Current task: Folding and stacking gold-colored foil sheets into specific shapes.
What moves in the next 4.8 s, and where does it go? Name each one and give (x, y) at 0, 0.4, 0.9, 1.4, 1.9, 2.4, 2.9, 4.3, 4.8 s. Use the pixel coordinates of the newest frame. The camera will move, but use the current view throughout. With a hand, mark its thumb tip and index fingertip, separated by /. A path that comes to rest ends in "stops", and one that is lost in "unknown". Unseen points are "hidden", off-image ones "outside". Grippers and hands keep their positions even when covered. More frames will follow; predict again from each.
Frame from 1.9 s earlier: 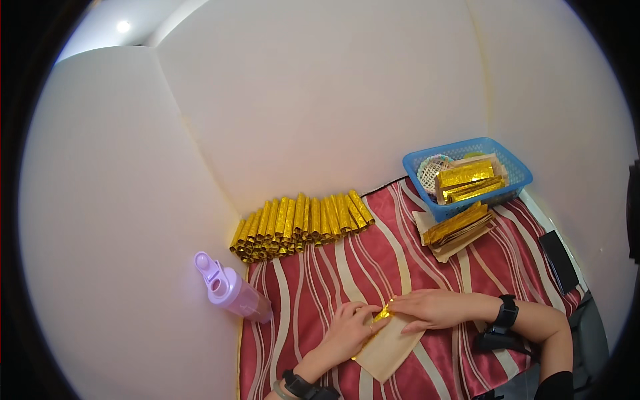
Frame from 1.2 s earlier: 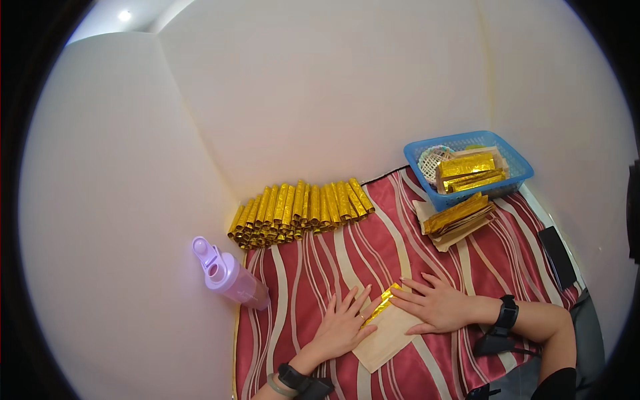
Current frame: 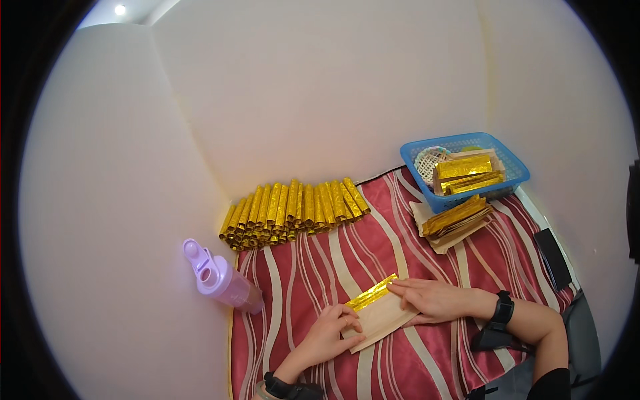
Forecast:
gold foil paper sheet: (379, 314) (374, 307) (372, 309) (371, 313) (366, 293) (366, 292) (369, 292) (380, 292) (401, 332)
left hand: (361, 337)/(357, 327) (362, 336)/(356, 329) (358, 333)/(353, 314) (348, 323)/(350, 316) (354, 323)/(356, 310) (364, 332)/(362, 325) (364, 332)/(360, 324) (349, 327)/(356, 319) (366, 330)/(374, 312)
right hand: (406, 326)/(396, 290) (399, 316)/(390, 286) (405, 315)/(405, 305) (410, 307)/(407, 302) (398, 323)/(387, 312) (405, 320)/(391, 315) (399, 321)/(396, 316) (405, 340)/(391, 330) (396, 316)/(384, 307)

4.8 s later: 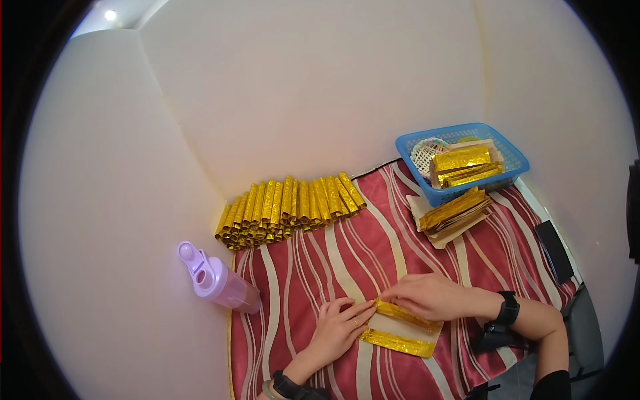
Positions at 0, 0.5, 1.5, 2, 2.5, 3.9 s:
gold foil paper sheet: (401, 330) (400, 334) (375, 329) (376, 328) (371, 334) (390, 321)
left hand: (366, 328)/(373, 309) (364, 332)/(369, 323) (348, 312)/(352, 303) (360, 331)/(352, 307) (359, 337)/(353, 305) (377, 332)/(367, 296)
right hand: (396, 313)/(383, 305) (397, 319)/(381, 306) (393, 305)/(377, 294) (387, 326)/(375, 292) (387, 332)/(376, 299) (398, 300)/(391, 290)

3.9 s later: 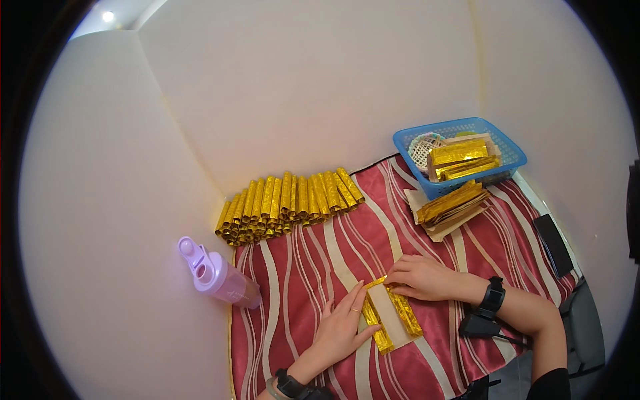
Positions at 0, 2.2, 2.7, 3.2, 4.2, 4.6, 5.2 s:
gold foil paper sheet: (388, 314) (387, 311) (385, 309) (386, 307) (378, 304) (364, 291) (369, 293)
left hand: (376, 326)/(365, 290) (386, 351)/(375, 338) (391, 349)/(399, 335) (407, 344)/(408, 336) (393, 346)/(393, 340) (344, 331)/(346, 328) (353, 331)/(353, 327)
right hand: (396, 293)/(389, 283) (413, 336)/(398, 295) (413, 337)/(389, 280) (418, 335)/(388, 277) (403, 287)/(396, 282) (408, 292)/(407, 288) (414, 297)/(410, 293)

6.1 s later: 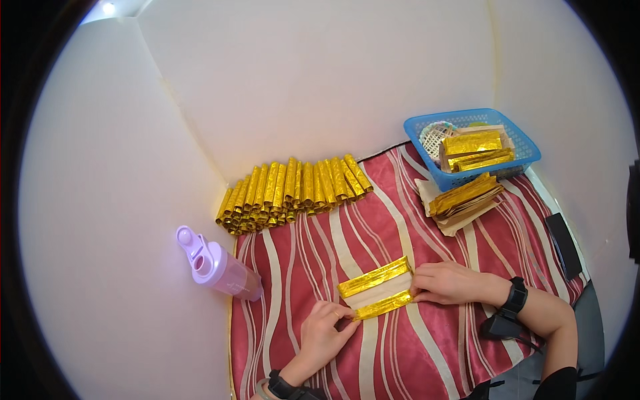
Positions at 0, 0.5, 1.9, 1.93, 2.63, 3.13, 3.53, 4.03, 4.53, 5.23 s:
left hand: (357, 322)/(352, 316) (358, 318)/(352, 316) (351, 315)/(345, 312) (351, 315)/(344, 312) (352, 319)/(347, 316) (352, 316)/(349, 311) (350, 313)/(347, 311) (357, 323)/(378, 309) (346, 332)/(358, 315) (351, 321)/(352, 314)
right hand: (416, 302)/(417, 291) (410, 298)/(416, 288) (414, 293)/(416, 285) (414, 293)/(416, 285) (413, 294)/(416, 286) (414, 294)/(416, 287) (414, 294)/(417, 287) (422, 308)/(399, 297) (432, 310)/(429, 302) (422, 296)/(422, 289)

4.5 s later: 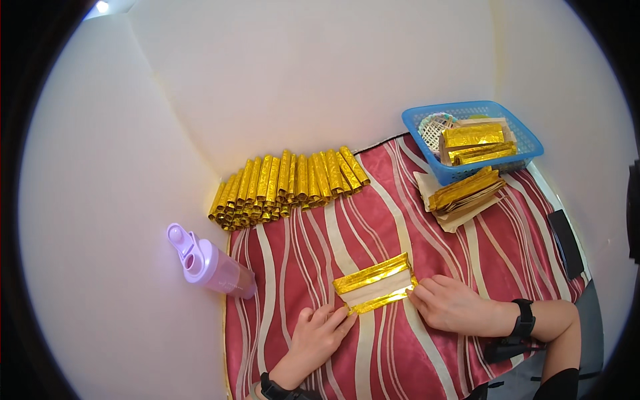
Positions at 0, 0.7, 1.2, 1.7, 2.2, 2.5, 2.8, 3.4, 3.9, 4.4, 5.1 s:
left hand: (342, 330)/(354, 313) (347, 320)/(348, 312) (349, 316)/(345, 310) (348, 311)/(343, 305) (345, 297)/(342, 294) (344, 297)/(342, 291) (342, 297)/(341, 293) (346, 303)/(345, 291) (345, 319)/(350, 312) (347, 311)/(369, 296) (346, 312)/(377, 300)
right hand: (431, 308)/(427, 301) (420, 294)/(420, 287) (417, 287)/(412, 274) (414, 283)/(416, 272) (407, 268)/(406, 264) (408, 270)/(409, 264) (408, 271)/(409, 263) (410, 271)/(404, 267) (423, 285)/(416, 280) (418, 291)/(400, 284) (419, 291)/(401, 285)

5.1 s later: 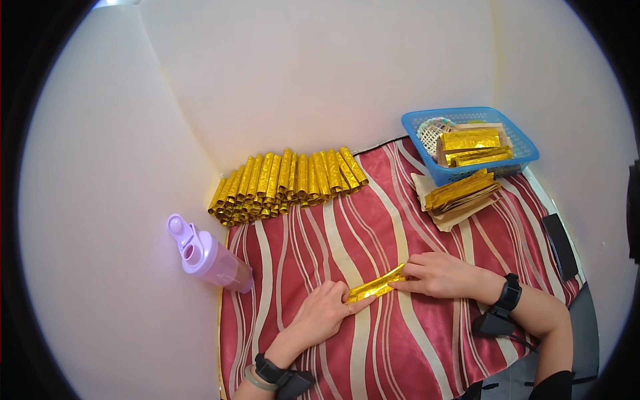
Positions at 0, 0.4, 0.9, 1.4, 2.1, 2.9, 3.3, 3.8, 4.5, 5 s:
left hand: (342, 310)/(373, 298) (343, 312)/(376, 297) (339, 313)/(374, 298) (341, 310)/(372, 297) (344, 307)/(344, 266) (342, 298)/(357, 279) (344, 303)/(350, 270) (352, 312)/(364, 297) stops
right hand: (414, 290)/(396, 283) (410, 304)/(396, 284) (393, 339)/(378, 285) (385, 331)/(369, 279) unknown

